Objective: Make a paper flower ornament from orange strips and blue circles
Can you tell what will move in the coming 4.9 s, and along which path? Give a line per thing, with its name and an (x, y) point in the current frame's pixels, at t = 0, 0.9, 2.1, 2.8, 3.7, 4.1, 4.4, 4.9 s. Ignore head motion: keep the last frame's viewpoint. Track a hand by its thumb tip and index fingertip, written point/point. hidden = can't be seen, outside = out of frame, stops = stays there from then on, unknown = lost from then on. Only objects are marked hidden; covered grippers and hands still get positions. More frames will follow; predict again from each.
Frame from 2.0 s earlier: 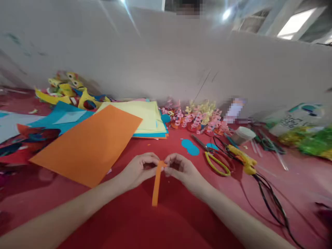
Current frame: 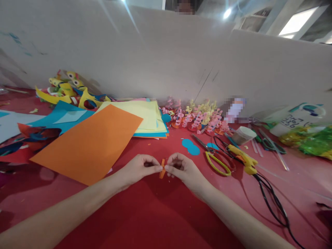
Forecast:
orange paper strip: (163, 169) (150, 180) (163, 151) (159, 158) (157, 180) (160, 156) (163, 153) (167, 154)
right hand: (165, 167)/(170, 165) (167, 169)/(166, 170) (166, 166)/(167, 165) (169, 168)/(166, 169) (167, 170)/(163, 169) (167, 167)/(168, 165) (166, 166)/(168, 162) (165, 167)/(168, 169)

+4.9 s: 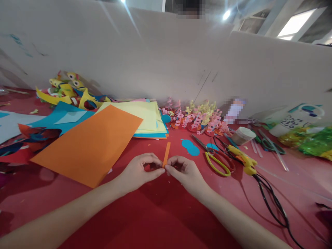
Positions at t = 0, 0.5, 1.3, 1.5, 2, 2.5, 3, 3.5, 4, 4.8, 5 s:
orange paper strip: (167, 155) (164, 159) (160, 178) (159, 174) (160, 165) (161, 161) (163, 162) (166, 161) (163, 167) (162, 167) (164, 164)
right hand: (165, 167)/(168, 169) (167, 168)/(163, 168) (166, 167)/(167, 162) (168, 167)/(167, 163) (166, 169)/(166, 169) (165, 168)/(166, 166) (164, 168)/(167, 169) (168, 168)/(164, 170) (167, 168)/(166, 168) (167, 170)/(163, 170) (167, 170)/(166, 170)

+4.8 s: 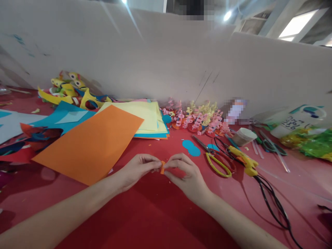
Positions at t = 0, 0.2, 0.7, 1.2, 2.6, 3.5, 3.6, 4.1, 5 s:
right hand: (168, 171)/(164, 170) (168, 170)/(167, 170) (167, 169)/(168, 168) (168, 165)/(170, 164) (167, 166)/(168, 163) (168, 163)/(169, 162) (171, 161)/(168, 160) (167, 165)/(168, 166) (167, 167)/(168, 170)

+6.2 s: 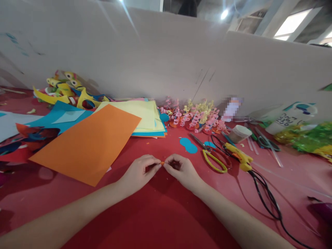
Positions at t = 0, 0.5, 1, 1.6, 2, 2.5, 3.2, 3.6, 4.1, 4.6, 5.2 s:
left hand: (160, 166)/(163, 167) (161, 163)/(161, 160) (160, 162)/(161, 159) (161, 164)/(162, 161) (160, 162)/(162, 159) (161, 163)/(162, 161) (162, 167)/(163, 166) (159, 160)/(160, 157) (161, 162)/(161, 159) (162, 163)/(162, 162) (163, 164)/(161, 166)

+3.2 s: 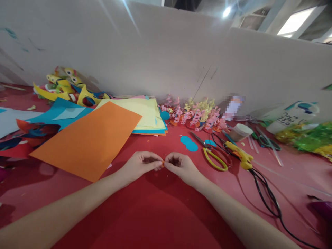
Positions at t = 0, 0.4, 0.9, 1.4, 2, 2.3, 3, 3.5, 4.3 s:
orange paper strip: (163, 163) (159, 156) (161, 158) (161, 159) (161, 160) (161, 161) (162, 161) (161, 165) (160, 159)
left hand: (162, 165)/(163, 163) (159, 157)/(160, 154) (162, 159)/(161, 156) (162, 160)/(162, 159) (163, 161)/(161, 164) (163, 163)/(161, 165) (163, 160)/(160, 162) (163, 164)/(159, 166) (162, 162)/(161, 157)

